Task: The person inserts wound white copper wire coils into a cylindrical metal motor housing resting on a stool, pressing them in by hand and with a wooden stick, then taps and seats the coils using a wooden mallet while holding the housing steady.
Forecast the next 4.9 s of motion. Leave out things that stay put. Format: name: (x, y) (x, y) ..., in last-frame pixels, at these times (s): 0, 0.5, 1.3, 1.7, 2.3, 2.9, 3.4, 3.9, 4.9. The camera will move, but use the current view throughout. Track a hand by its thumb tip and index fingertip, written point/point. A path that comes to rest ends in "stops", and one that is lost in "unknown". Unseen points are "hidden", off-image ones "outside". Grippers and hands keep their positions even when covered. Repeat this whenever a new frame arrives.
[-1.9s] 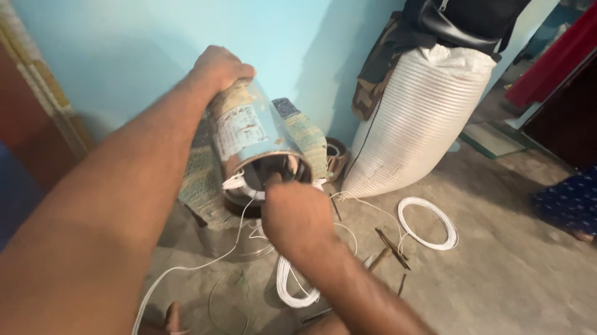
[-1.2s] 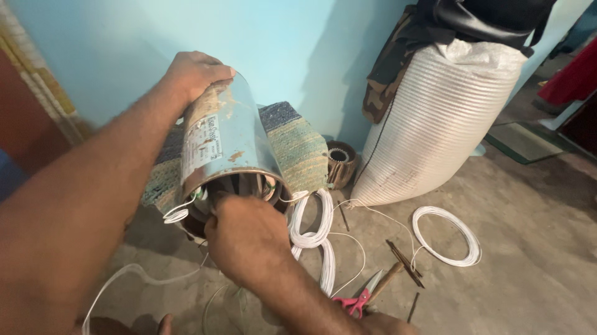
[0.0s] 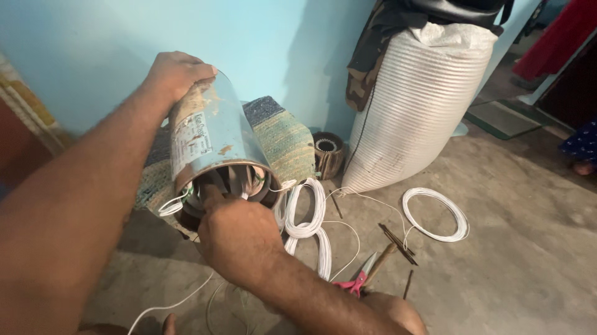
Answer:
cylindrical metal motor housing: (215, 141) (214, 143) (208, 138) (214, 145) (203, 148) (205, 146) (203, 149) (204, 153) (238, 149)
left hand: (214, 75)/(207, 71) (214, 76)/(203, 73) (206, 69)/(195, 64) (210, 78)/(198, 73) (180, 88)/(169, 70) (212, 239)/(204, 200) (210, 232)/(211, 205) (214, 224)/(217, 192) (242, 90)/(226, 85)
right hand: (209, 224)/(215, 208) (206, 217)/(209, 213) (213, 214)/(215, 216) (205, 213)/(208, 207) (228, 198)/(227, 180) (233, 226)/(244, 216) (236, 216)/(239, 212) (229, 203)/(240, 206) (244, 213)/(246, 213)

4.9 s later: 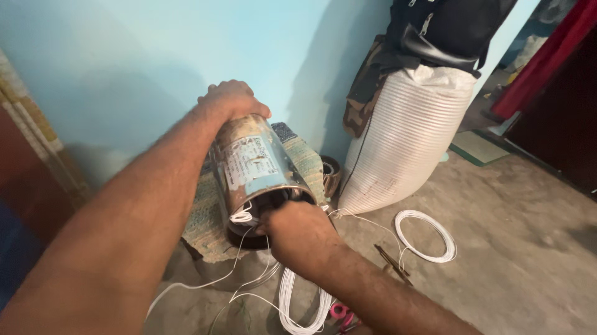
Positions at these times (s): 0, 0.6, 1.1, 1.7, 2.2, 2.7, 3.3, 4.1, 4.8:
cylindrical metal motor housing: (257, 172) (236, 166) (234, 168) (239, 165) (250, 170) (217, 157) (224, 152) (263, 154) (265, 156)
left hand: (267, 118)/(249, 112) (247, 110)/(229, 92) (250, 109)/(233, 93) (250, 109)/(233, 93) (230, 105)/(200, 111) (138, 166)/(134, 167) (184, 144)/(205, 128) (274, 146)/(286, 147) (272, 147)/(283, 146)
right hand: (275, 235)/(275, 235) (267, 245)/(259, 209) (257, 235)/(253, 231) (252, 236)/(246, 216) (236, 219)/(251, 205) (298, 145)/(297, 148) (189, 218)/(226, 168) (270, 225)/(279, 193) (265, 216)/(276, 187)

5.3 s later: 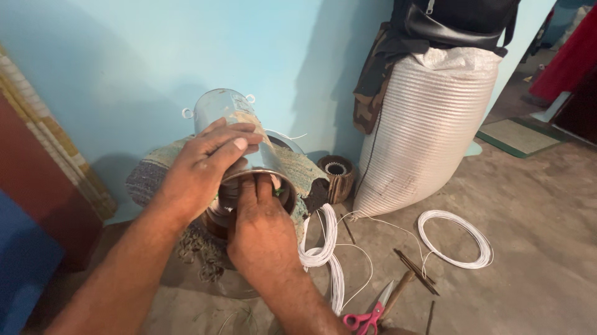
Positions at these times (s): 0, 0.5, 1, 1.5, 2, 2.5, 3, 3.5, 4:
left hand: (241, 142)/(259, 143) (242, 142)/(259, 143) (243, 141)/(258, 144) (253, 147)/(261, 142) (252, 148)/(257, 140) (282, 167)/(281, 158) (273, 160)/(270, 157) (246, 145)/(263, 155) (219, 163)/(217, 150)
right hand: (241, 224)/(247, 178) (243, 224)/(243, 178) (247, 225)/(243, 201) (246, 214)/(241, 191) (244, 227)/(243, 203) (239, 240)/(243, 216) (242, 239)/(245, 204) (245, 244)/(245, 209) (236, 237)/(243, 202)

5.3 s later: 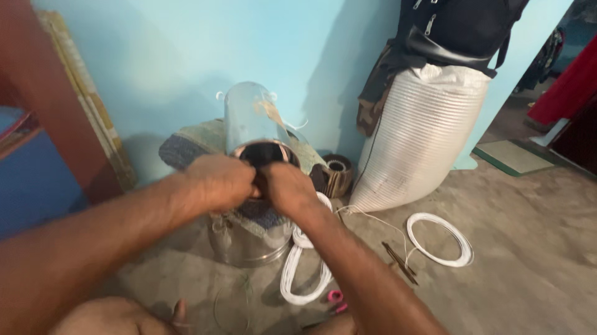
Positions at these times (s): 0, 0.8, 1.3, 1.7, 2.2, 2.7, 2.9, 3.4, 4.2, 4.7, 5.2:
wooden stick: (378, 266) (378, 266) (378, 266) (378, 266) (386, 276) (392, 282) (383, 276) (365, 215) (311, 177) (309, 184) (311, 199)
left hand: (255, 195)/(241, 189) (251, 177)/(249, 177) (257, 158)/(225, 145) (253, 163)/(226, 146) (251, 168)/(235, 145) (255, 169)/(223, 144) (256, 170)/(223, 146) (268, 172)/(231, 139) (262, 168)/(234, 132) (270, 170)/(236, 134) (266, 174)/(235, 132)
right hand: (260, 183)/(262, 182) (264, 176)/(261, 169) (268, 184)/(260, 162) (256, 195)/(266, 146) (352, 196)/(341, 193) (385, 269)/(383, 277) (375, 264)/(378, 271) (398, 200)/(379, 204) (296, 158)/(290, 167) (297, 175)/(288, 171) (295, 180)/(290, 172)

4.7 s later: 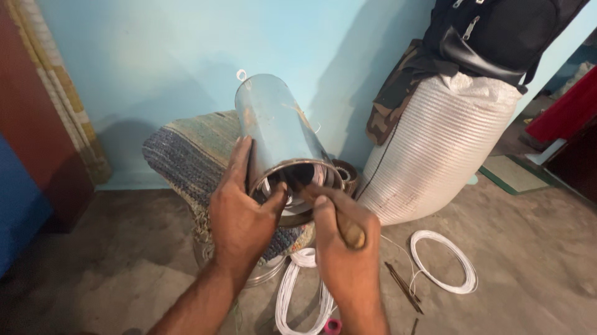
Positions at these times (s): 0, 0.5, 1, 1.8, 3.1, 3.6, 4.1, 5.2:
wooden stick: (334, 214) (343, 238) (309, 227) (308, 231) (303, 178) (319, 222) (325, 224) (340, 215)
left hand: (284, 189)/(244, 138) (279, 194)/(243, 136) (272, 190)/(239, 135) (280, 190)/(238, 146) (275, 193)/(237, 142) (283, 190)/(239, 143) (276, 195)/(240, 144) (273, 196)/(234, 148)
right hand: (323, 202)/(309, 195) (321, 211)/(312, 197) (285, 202)/(285, 190) (288, 207)/(284, 198) (294, 164)/(295, 167) (310, 202)/(301, 191) (314, 207)/(304, 194) (320, 197)/(303, 186)

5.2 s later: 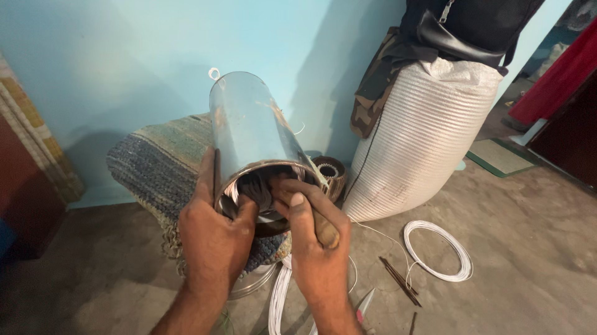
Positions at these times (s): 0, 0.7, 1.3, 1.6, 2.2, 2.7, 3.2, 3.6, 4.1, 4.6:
wooden stick: (312, 216) (311, 214) (272, 183) (282, 205) (312, 240) (295, 231) (284, 201) (293, 254) (300, 240) (288, 227)
right hand: (298, 196)/(280, 186) (297, 192)/(281, 183) (257, 173)/(265, 168) (263, 188)/(267, 190) (307, 227)/(298, 207) (289, 210)/(279, 196) (262, 171)/(267, 178) (280, 234)/(275, 213) (288, 213)/(281, 203) (271, 204)/(268, 201)

